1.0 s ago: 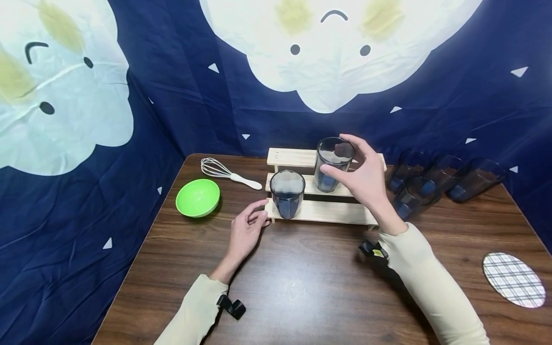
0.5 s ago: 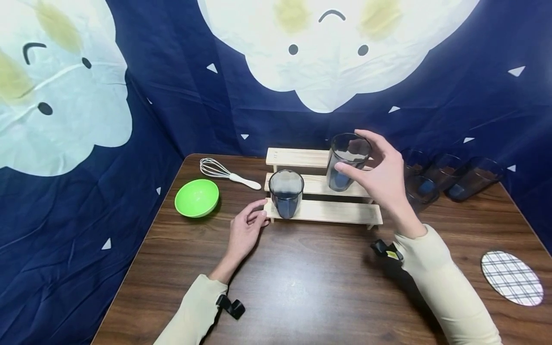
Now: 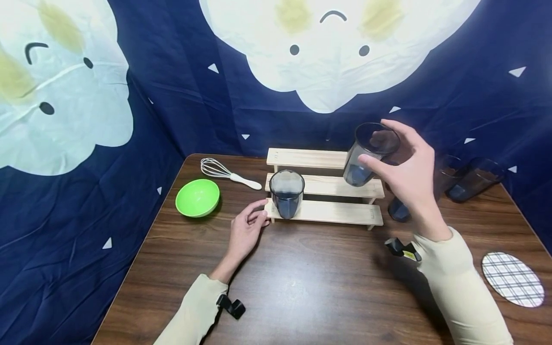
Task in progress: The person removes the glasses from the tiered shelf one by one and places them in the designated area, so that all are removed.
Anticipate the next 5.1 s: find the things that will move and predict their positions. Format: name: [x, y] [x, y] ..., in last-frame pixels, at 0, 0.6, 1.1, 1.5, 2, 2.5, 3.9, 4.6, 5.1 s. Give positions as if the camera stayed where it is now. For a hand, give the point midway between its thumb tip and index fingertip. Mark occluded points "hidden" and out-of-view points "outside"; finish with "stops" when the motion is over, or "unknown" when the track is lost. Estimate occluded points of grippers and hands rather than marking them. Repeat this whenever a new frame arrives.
dark tinted drinking glass: [369, 154] [394, 149] [421, 151] [441, 153] [467, 158] [486, 165] [479, 189] [462, 197] [454, 201]
right hand: [364, 139] [393, 134] [424, 133] [445, 136] [472, 143] [490, 150] [480, 181] [463, 192] [454, 193]

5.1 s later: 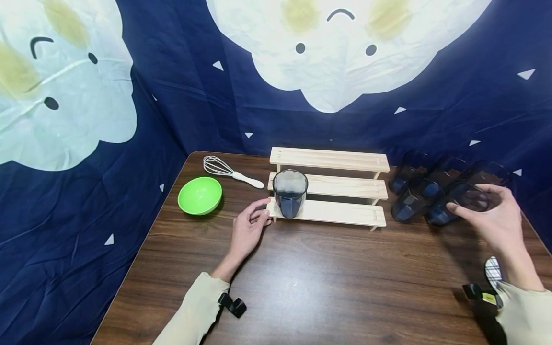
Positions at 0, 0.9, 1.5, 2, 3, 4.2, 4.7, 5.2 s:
right hand: [459, 196] [458, 197] [461, 195] [474, 186] [452, 176] [396, 181] [373, 181] [362, 175]

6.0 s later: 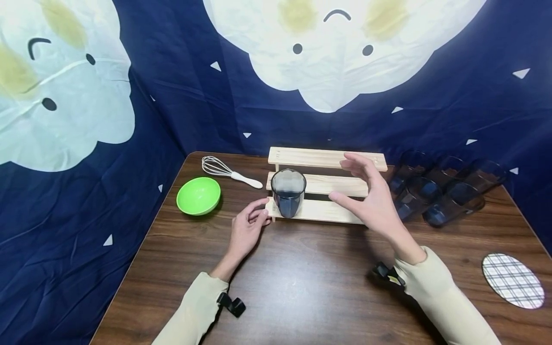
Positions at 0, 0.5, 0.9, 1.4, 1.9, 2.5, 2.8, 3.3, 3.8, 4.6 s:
dark tinted drinking glass: [288, 194] [288, 194] [288, 194] [288, 194] [288, 194] [288, 193] [288, 193] [290, 195] [297, 195] [318, 193]
right hand: [332, 174] [309, 180] [295, 182] [281, 185] [277, 183] [273, 184] [273, 185] [274, 188] [281, 188] [304, 185]

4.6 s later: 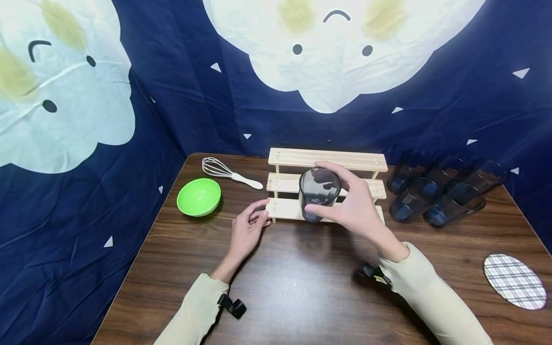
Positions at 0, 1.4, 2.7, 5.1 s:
dark tinted drinking glass: [318, 194] [383, 186] [445, 183] hidden
right hand: [304, 185] [374, 175] [441, 169] unknown

